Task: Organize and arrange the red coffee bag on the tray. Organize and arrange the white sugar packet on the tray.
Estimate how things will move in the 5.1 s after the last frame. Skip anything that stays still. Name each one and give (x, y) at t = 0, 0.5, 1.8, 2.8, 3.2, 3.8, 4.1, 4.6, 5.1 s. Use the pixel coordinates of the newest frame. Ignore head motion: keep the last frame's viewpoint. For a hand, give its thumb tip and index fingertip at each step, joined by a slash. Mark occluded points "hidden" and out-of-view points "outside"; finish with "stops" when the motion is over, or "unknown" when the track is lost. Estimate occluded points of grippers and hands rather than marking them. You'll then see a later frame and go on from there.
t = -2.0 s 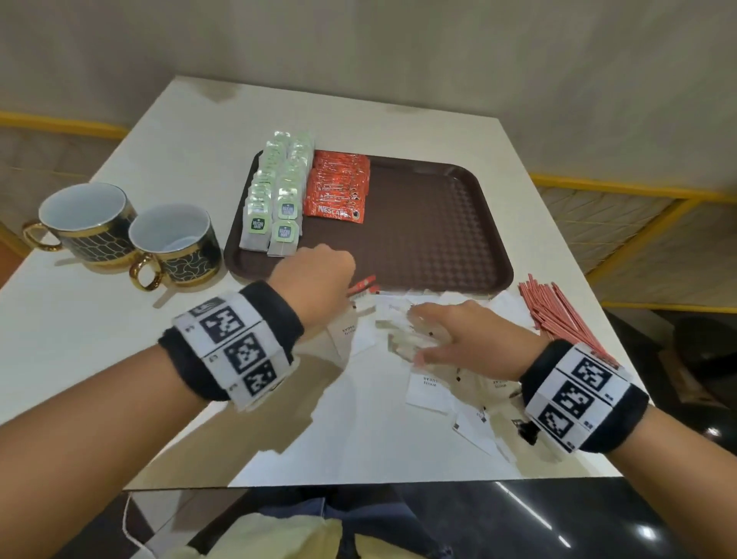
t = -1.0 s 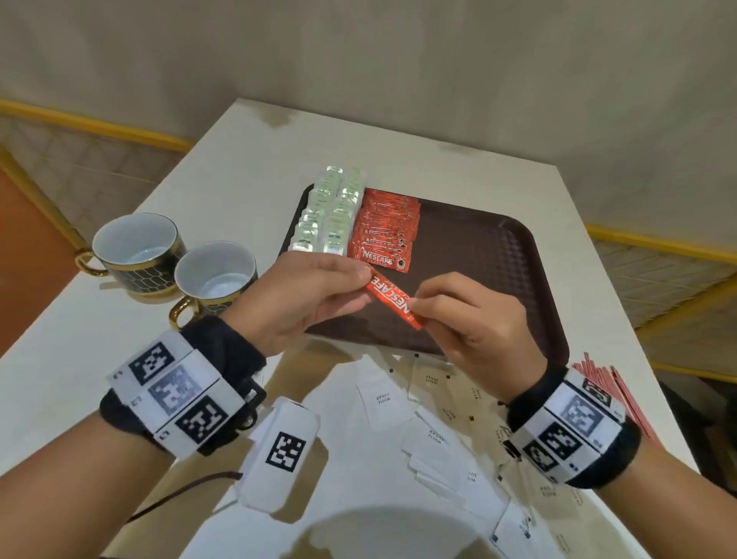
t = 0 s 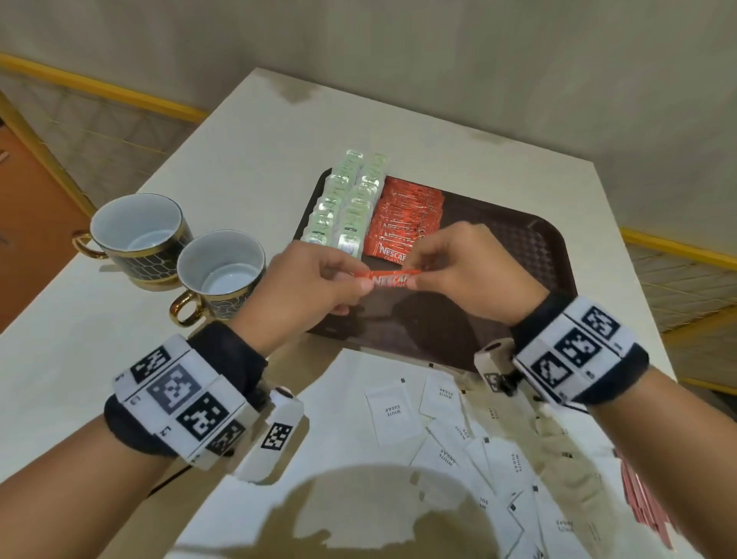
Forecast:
red Nescafe coffee sachet: (389, 280) (393, 257) stops
bunch of white sugar packets: hidden hidden hidden (443, 417) (418, 393) (414, 350) (387, 351) (393, 335) (380, 343)
left hand: (371, 281)/(372, 271) (329, 285)/(336, 277) (443, 499)/(473, 419) (415, 438)/(416, 388) (409, 385)/(411, 377) (385, 383)/(430, 343) (395, 362)/(412, 339) (384, 325)/(419, 315) (386, 353)/(397, 328)
right hand: (404, 282)/(403, 281) (413, 264)/(408, 261) (479, 480)/(485, 397) (442, 457)/(461, 413) (447, 408)/(453, 403) (439, 333)/(448, 320) (424, 328)/(428, 319) (425, 342)/(436, 346) (485, 469)/(450, 415)

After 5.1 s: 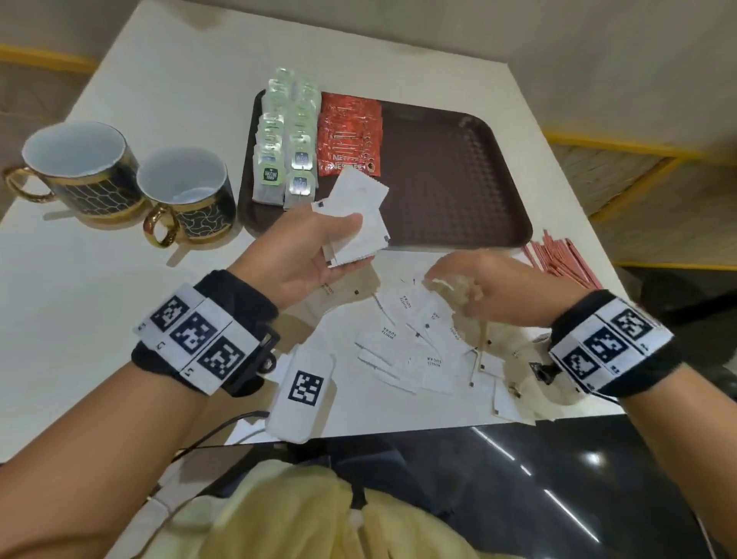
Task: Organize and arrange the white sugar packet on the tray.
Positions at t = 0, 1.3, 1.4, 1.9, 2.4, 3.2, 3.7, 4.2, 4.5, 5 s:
bunch of white sugar packets: (354, 217) (350, 201) (353, 208) (339, 200) (346, 192) (333, 157) (347, 175) (303, 172) (317, 157) (322, 163)
white sugar packet: hidden hidden hidden hidden hidden hidden hidden (411, 96) (396, 103) (397, 98)
white sugar packet: hidden hidden hidden (412, 175) (450, 157) (398, 182) (392, 196) (427, 90) (411, 94) (430, 105)
left hand: (361, 220)/(365, 203) (327, 143)/(384, 160) (349, 163)/(383, 166) (356, 182)/(365, 167) (361, 183)/(361, 155) (370, 184)/(363, 144) (379, 192)/(378, 166) (335, 176)/(332, 153) (356, 169)/(347, 145) (358, 174)/(353, 159)
right hand: (459, 307)/(424, 277) (362, 184)/(351, 168) (364, 193)/(356, 175) (416, 164)/(414, 148) (453, 155)/(441, 131) (396, 182)/(384, 154) (387, 197)/(389, 183) (426, 91)/(423, 81) (411, 94)/(408, 86) (434, 103)/(432, 93)

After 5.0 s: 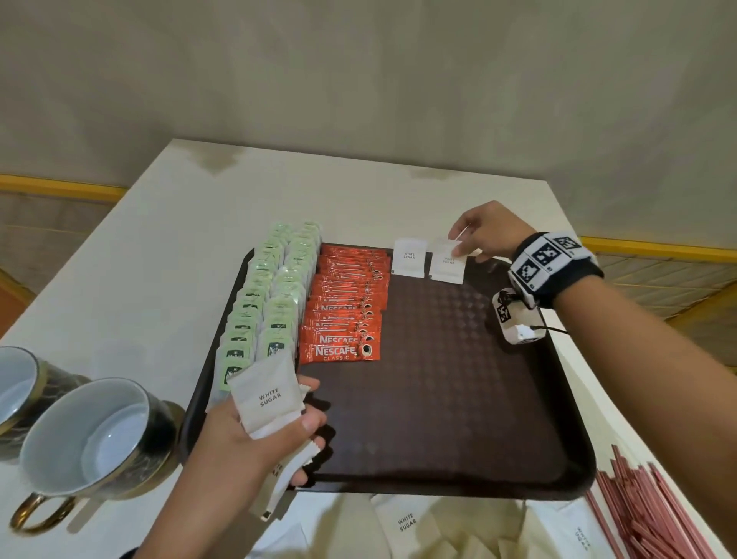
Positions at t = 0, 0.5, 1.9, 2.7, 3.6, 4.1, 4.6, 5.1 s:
bunch of white sugar packets: (274, 413) (290, 419) (312, 424) (287, 417) (315, 372) (331, 354) stops
white sugar packet: (448, 262) (441, 259) hidden hidden (436, 278) hidden hidden hidden
white sugar packet: hidden hidden (422, 277) (407, 263) stops
left hand: (321, 433)/(324, 393) (340, 439)/(335, 392) (330, 393)/(341, 357) (302, 385)/(314, 352) (327, 360)/(333, 320) (332, 345)/(330, 318) stops
right hand: (454, 254)/(452, 242) (445, 254)/(442, 242) (436, 272)/(428, 262) (411, 253)/(408, 243) (342, 367)/(350, 346) (460, 269)/(454, 264) (445, 263)/(454, 251) (443, 259)/(443, 246)

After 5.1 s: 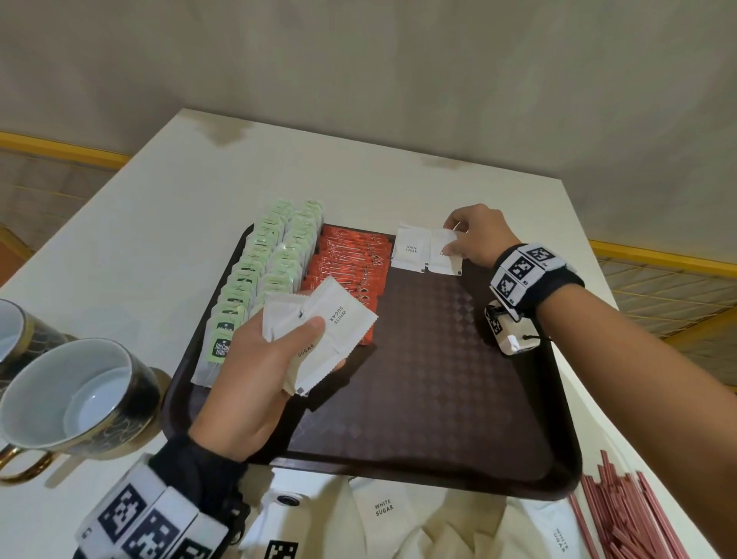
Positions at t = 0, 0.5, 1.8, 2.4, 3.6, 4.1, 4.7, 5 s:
bunch of white sugar packets: (320, 331) (342, 320) (297, 329) (340, 334) (253, 332) (269, 335) (318, 336) (305, 335)
white sugar packet: (444, 252) hidden (432, 261) (432, 261) hidden hidden hidden hidden
white sugar packet: hidden hidden (400, 332) (372, 359) (447, 269) (445, 259) (433, 253) hidden
white sugar packet: hidden hidden hidden hidden hidden hidden (352, 336) (382, 327)
left hand: (323, 320)/(323, 293) (343, 311)/(343, 286) (311, 309)/(300, 280) (361, 335)/(354, 301) (271, 304)/(281, 291) (282, 313)/(293, 284) (330, 316)/(357, 301) (312, 318)/(328, 299)
right hand: (446, 250)/(447, 236) (383, 257)/(390, 257) (416, 315)/(400, 300) (370, 332)/(374, 315) (460, 268)/(464, 258) (454, 256)/(462, 240) (364, 324)/(373, 312) (399, 312)/(400, 308)

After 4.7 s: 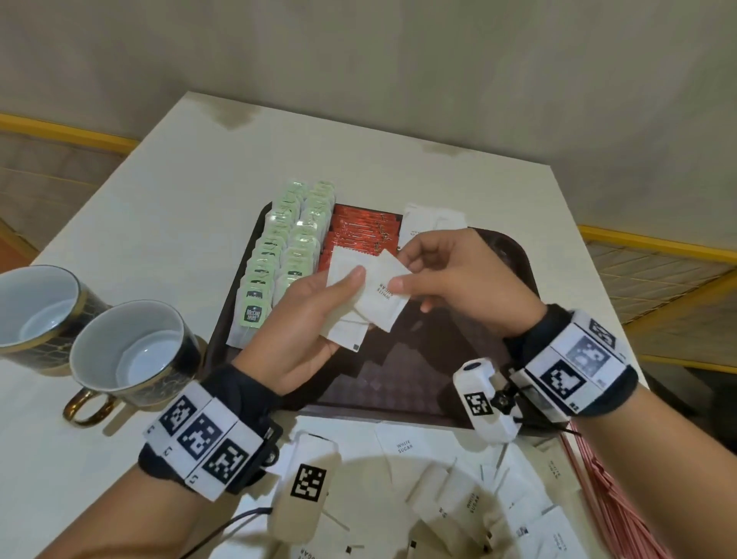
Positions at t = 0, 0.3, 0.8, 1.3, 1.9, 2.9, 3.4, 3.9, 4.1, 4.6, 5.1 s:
bunch of white sugar packets: (351, 294) (338, 294) (348, 304) (336, 320) (337, 327) (340, 336) (346, 326) (372, 331) (393, 282) (413, 237) (414, 246)
white sugar packet: (385, 292) (411, 283) (399, 277) (427, 241) (434, 234) (416, 235) (415, 234) (449, 236) stops
left hand: (364, 275)/(384, 265) (344, 279)/(356, 264) (350, 281)/(363, 275) (348, 274)/(365, 276) (351, 279)/(371, 283) (353, 291)/(373, 292) (349, 329)/(366, 292) (384, 330)/(376, 274) (380, 319)/(355, 265) (333, 339)/(343, 310) (366, 413)/(380, 403)
right hand: (389, 285)/(397, 275) (422, 273)/(422, 269) (400, 265)/(407, 261) (429, 236)/(441, 232) (437, 224)/(448, 223) (417, 254)/(427, 231) (421, 249)/(420, 225) (378, 311)/(378, 302) (406, 265)/(406, 259) (429, 229)/(420, 221) (411, 333)/(417, 311)

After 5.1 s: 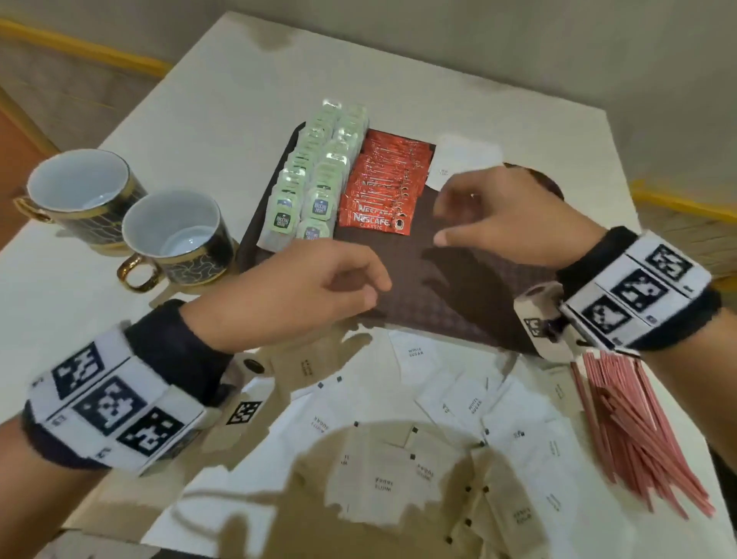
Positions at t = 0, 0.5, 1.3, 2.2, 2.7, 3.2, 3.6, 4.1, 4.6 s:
stack of white sugar packets: hidden hidden hidden (303, 391) (296, 311) (311, 346) (280, 324) (284, 302) (302, 325)
small bunch of white sugar packets: hidden hidden hidden (429, 451) (455, 360) hidden hidden hidden hidden
small bunch of white sugar packets: hidden hidden hidden hidden hidden hidden (369, 383) (376, 364) (365, 292)
left hand: (382, 296)/(397, 289) (345, 475)/(345, 383) (330, 433)/(360, 370) (326, 394)/(332, 334) (330, 312)/(343, 292) (358, 319)/(388, 323) (306, 277)/(324, 284) (295, 249)/(316, 263) (315, 231)/(386, 273)
right hand: (432, 238)/(440, 220) (459, 472)/(471, 392) (460, 520)/(460, 427) (412, 470)/(448, 453) (463, 370)/(467, 345) (331, 336)/(361, 288) (365, 431)/(364, 351) (378, 380)/(370, 347) (367, 313)/(371, 277)

